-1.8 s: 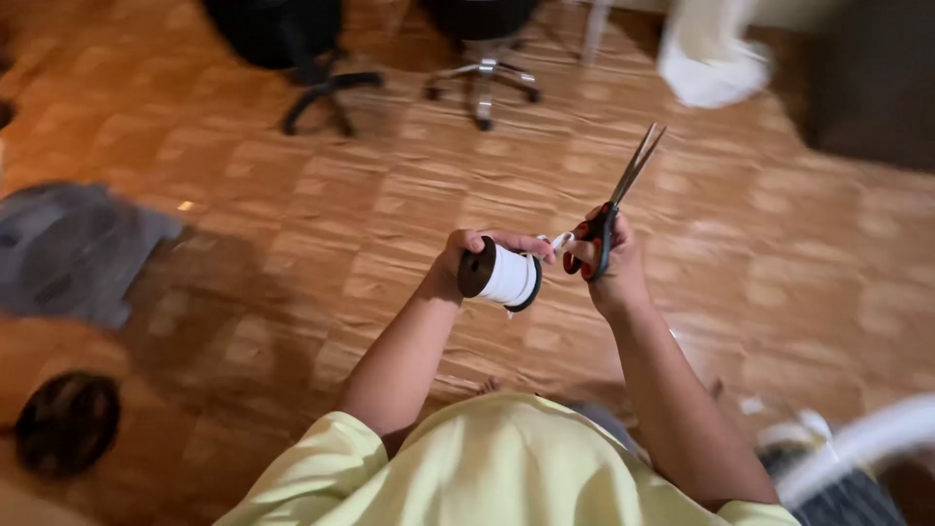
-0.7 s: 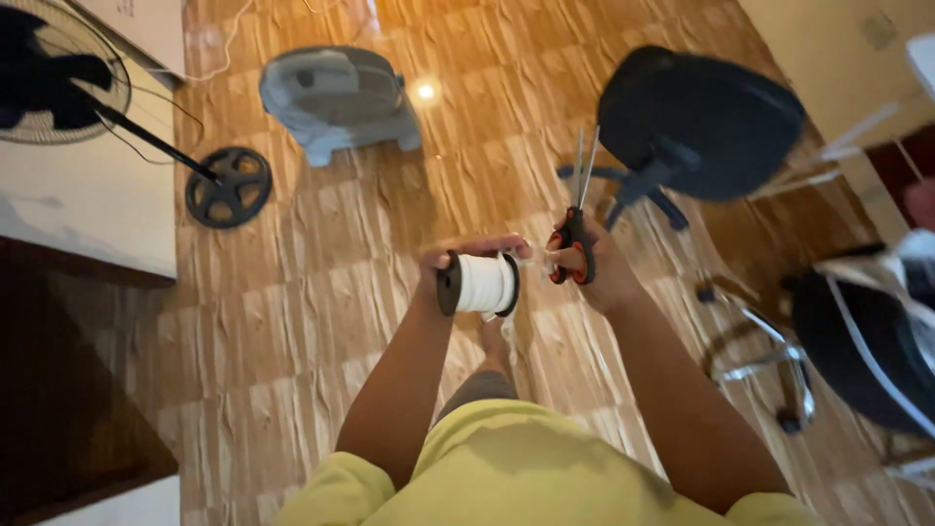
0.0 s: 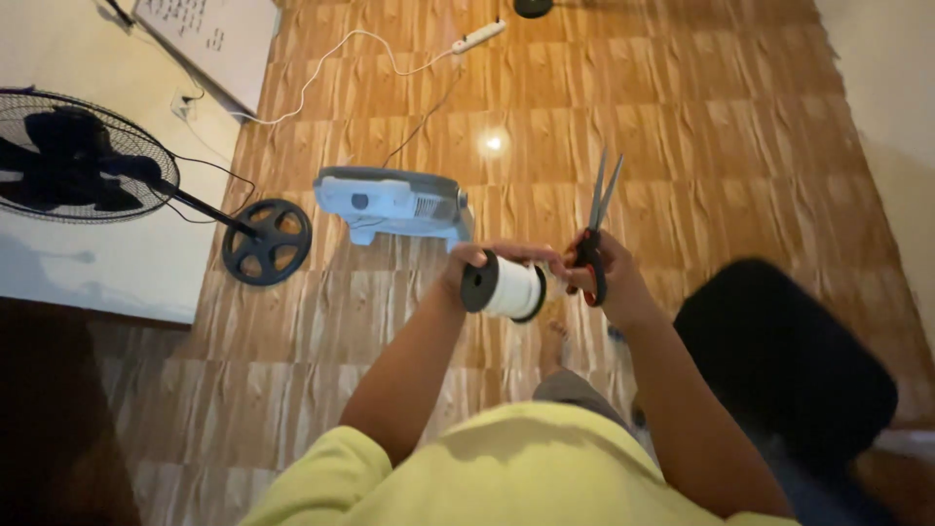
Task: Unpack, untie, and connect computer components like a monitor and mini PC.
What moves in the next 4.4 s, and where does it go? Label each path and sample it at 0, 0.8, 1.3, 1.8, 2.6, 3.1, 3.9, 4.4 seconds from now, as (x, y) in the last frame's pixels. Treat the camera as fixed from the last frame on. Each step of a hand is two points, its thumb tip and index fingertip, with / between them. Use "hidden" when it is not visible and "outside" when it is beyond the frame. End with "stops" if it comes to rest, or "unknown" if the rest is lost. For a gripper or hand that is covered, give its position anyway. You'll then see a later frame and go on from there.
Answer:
black spool of white tie: (504, 286) outside outside outside outside outside outside outside
red and black scissors: (593, 238) outside outside outside outside outside outside outside
left hand: (477, 261)/(555, 259) outside outside outside outside outside outside outside
right hand: (558, 270)/(571, 249) outside outside outside outside outside outside outside

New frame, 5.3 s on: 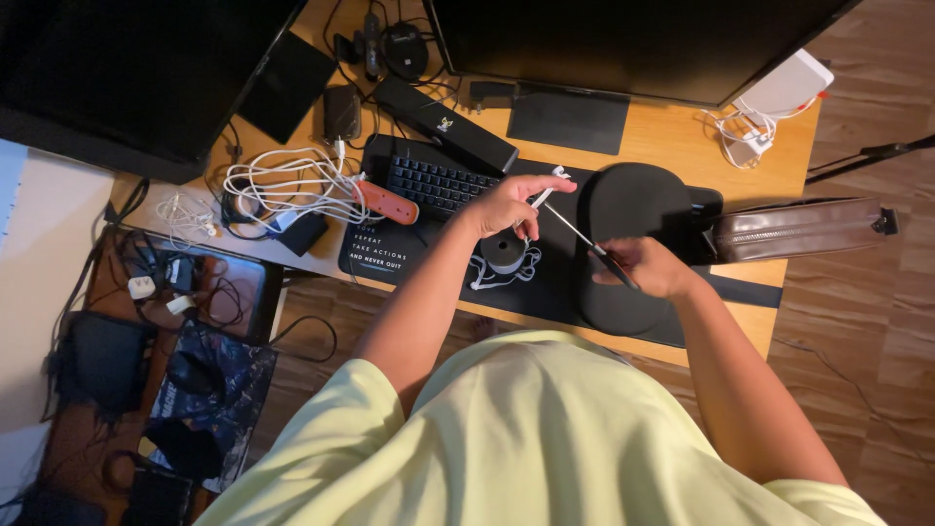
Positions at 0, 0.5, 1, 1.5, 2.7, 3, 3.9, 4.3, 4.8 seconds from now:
red and black scissors: (596, 250) (598, 256) (592, 263) (572, 256) (547, 306) (547, 306) hidden hidden hidden
short white tie piece: hidden hidden hidden (562, 234) (440, 283) (344, 344) (177, 438) (94, 446) (121, 442)
coiled black cable: hidden hidden hidden hidden (124, 470) (124, 470) (124, 470) (124, 470) (154, 448)
left hand: (532, 222)/(571, 187) (536, 231)/(579, 192) (545, 245)/(582, 212) (550, 255)/(588, 222) (420, 300)/(422, 297) (321, 360)/(325, 346) (156, 454)/(156, 452) (129, 470)/(138, 468) (138, 451)/(141, 453)
right hand: (599, 280)/(594, 256) (601, 288)/(595, 264) (591, 291)/(582, 272) (572, 286)/(564, 268) (467, 276)/(468, 280) (367, 336)/(367, 336) (174, 445)/(162, 447) (101, 448)/(102, 448) (125, 451)/(132, 448)

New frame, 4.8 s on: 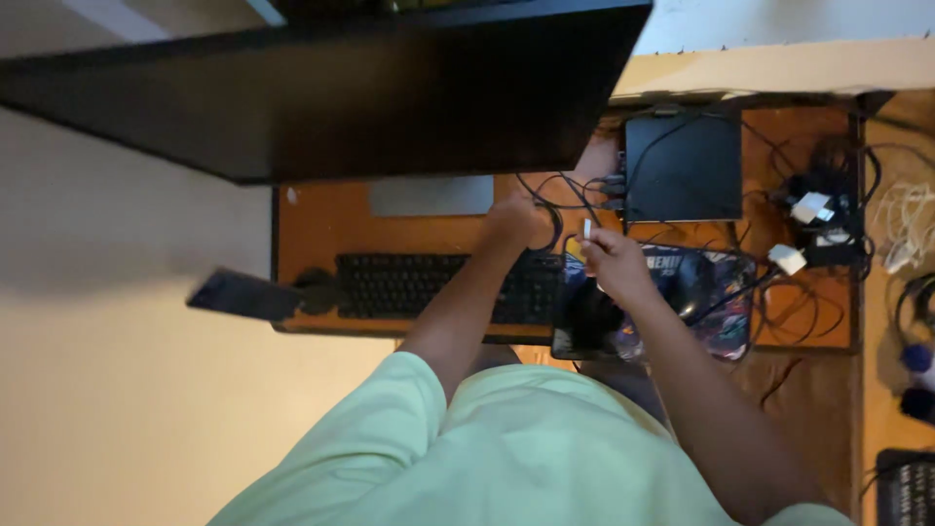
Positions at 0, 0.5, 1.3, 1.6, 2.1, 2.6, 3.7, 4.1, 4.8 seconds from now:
short white tie piece: (587, 231) (573, 232) (561, 219) (557, 225) (550, 223) (551, 261) (522, 216) (519, 210) (528, 214)
left hand: (531, 204)/(520, 200) (532, 202)/(530, 196) (528, 191)/(534, 202) (522, 190)/(525, 204) (523, 200)/(523, 201) (527, 201)/(535, 204) (512, 207)/(514, 205) (525, 200)/(519, 194) (519, 213)/(515, 198)
right hand: (582, 244)/(577, 241) (559, 230)/(573, 228) (559, 213)/(566, 211) (554, 221)/(561, 225) (548, 226)/(544, 220) (541, 218)/(530, 211) (530, 221)/(533, 220) (527, 216)/(520, 214) (537, 208)/(535, 206)

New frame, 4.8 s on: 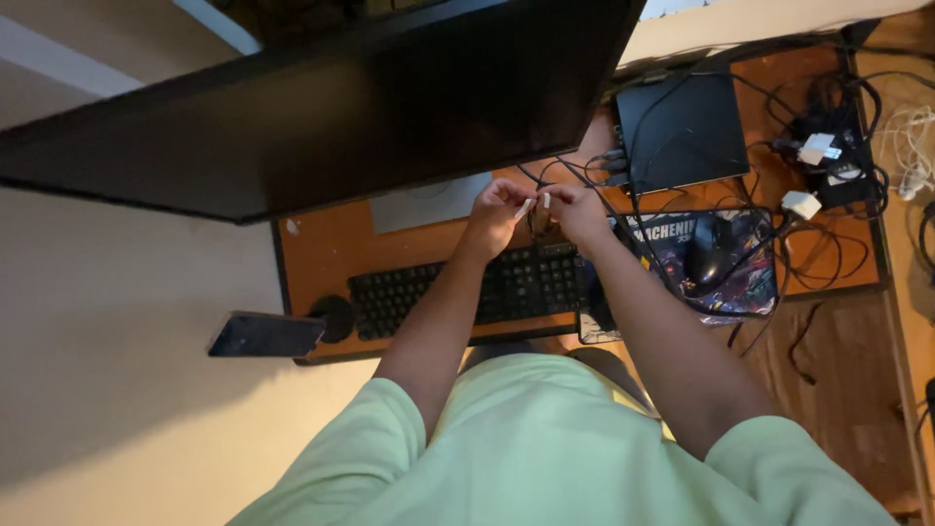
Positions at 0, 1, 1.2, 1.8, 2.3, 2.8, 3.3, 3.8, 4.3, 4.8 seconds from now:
short white tie piece: (533, 205) (526, 189) (522, 190) (510, 198) (510, 201) (518, 199) (521, 205) (504, 200) stops
coiled black cable: (539, 218) (524, 210) (519, 211) (515, 214) (515, 210) (528, 215) stops
left hand: (524, 205)/(518, 191) (519, 196)/(523, 180) (517, 195)/(518, 191) (513, 197)/(513, 199) (511, 196)/(512, 206) (480, 189)/(482, 185) (521, 198)/(524, 210) (509, 197)/(511, 197) stops
right hand: (542, 197)/(539, 196) (528, 196)/(524, 197) (521, 199)/(519, 195) (521, 204)/(517, 202) (510, 206)/(518, 201) (557, 212)/(562, 209) (530, 203)/(527, 206) (533, 215)/(545, 199) (542, 198)/(532, 185) (544, 179)/(539, 184)

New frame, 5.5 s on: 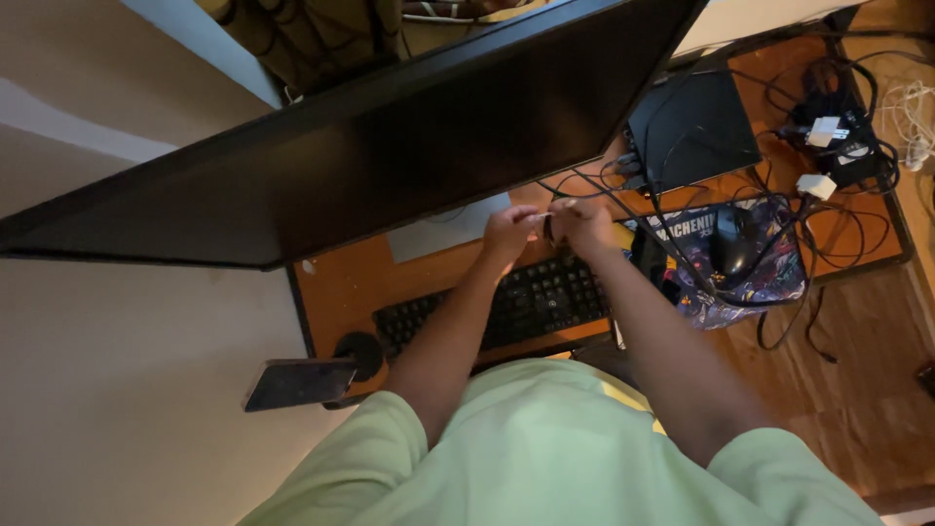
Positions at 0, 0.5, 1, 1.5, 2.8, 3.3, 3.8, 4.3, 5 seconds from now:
coiled black cable: (555, 229) (555, 228) (557, 227) (552, 227) (557, 227) (557, 223) (556, 219) (556, 206) (553, 207)
left hand: (538, 214)/(543, 212) (532, 229)/(530, 227) (537, 215)/(532, 225) (535, 203)/(545, 206) (544, 203)/(544, 199) (552, 230)/(551, 223) (546, 224)/(545, 227) (536, 227)/(541, 228) (536, 212)/(545, 205)
right hand: (557, 211)/(554, 207) (559, 212)/(560, 211) (563, 209)/(566, 215) (555, 214)/(549, 210) (563, 211)/(560, 205) (563, 226)/(570, 204) (569, 218)/(569, 191) (569, 216)/(575, 190) (565, 215)/(565, 200)

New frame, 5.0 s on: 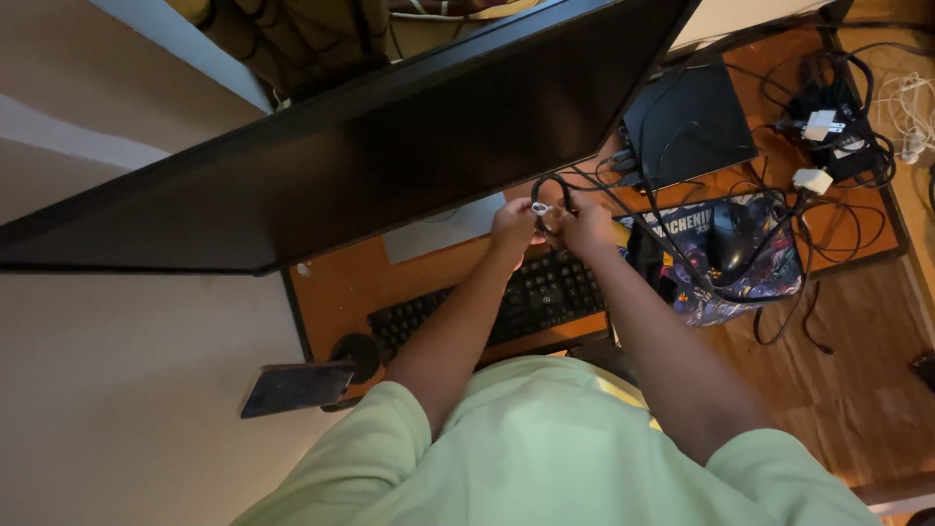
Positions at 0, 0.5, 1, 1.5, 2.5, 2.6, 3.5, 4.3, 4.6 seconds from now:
left hand: (533, 209)/(542, 202) (542, 209)/(542, 203) (536, 199)/(542, 193) (547, 198)/(555, 185) (562, 187)/(561, 189) (560, 191)/(555, 190) (568, 199)/(566, 198) (557, 196)/(558, 191) (554, 194)/(554, 192)
right hand: (563, 212)/(562, 197) (552, 212)/(551, 214) (560, 213)/(555, 193) (551, 208)/(553, 202) (534, 221)/(552, 199) (528, 224)/(548, 199) (559, 240)/(550, 218) (558, 239)/(556, 228) (561, 240)/(557, 223)

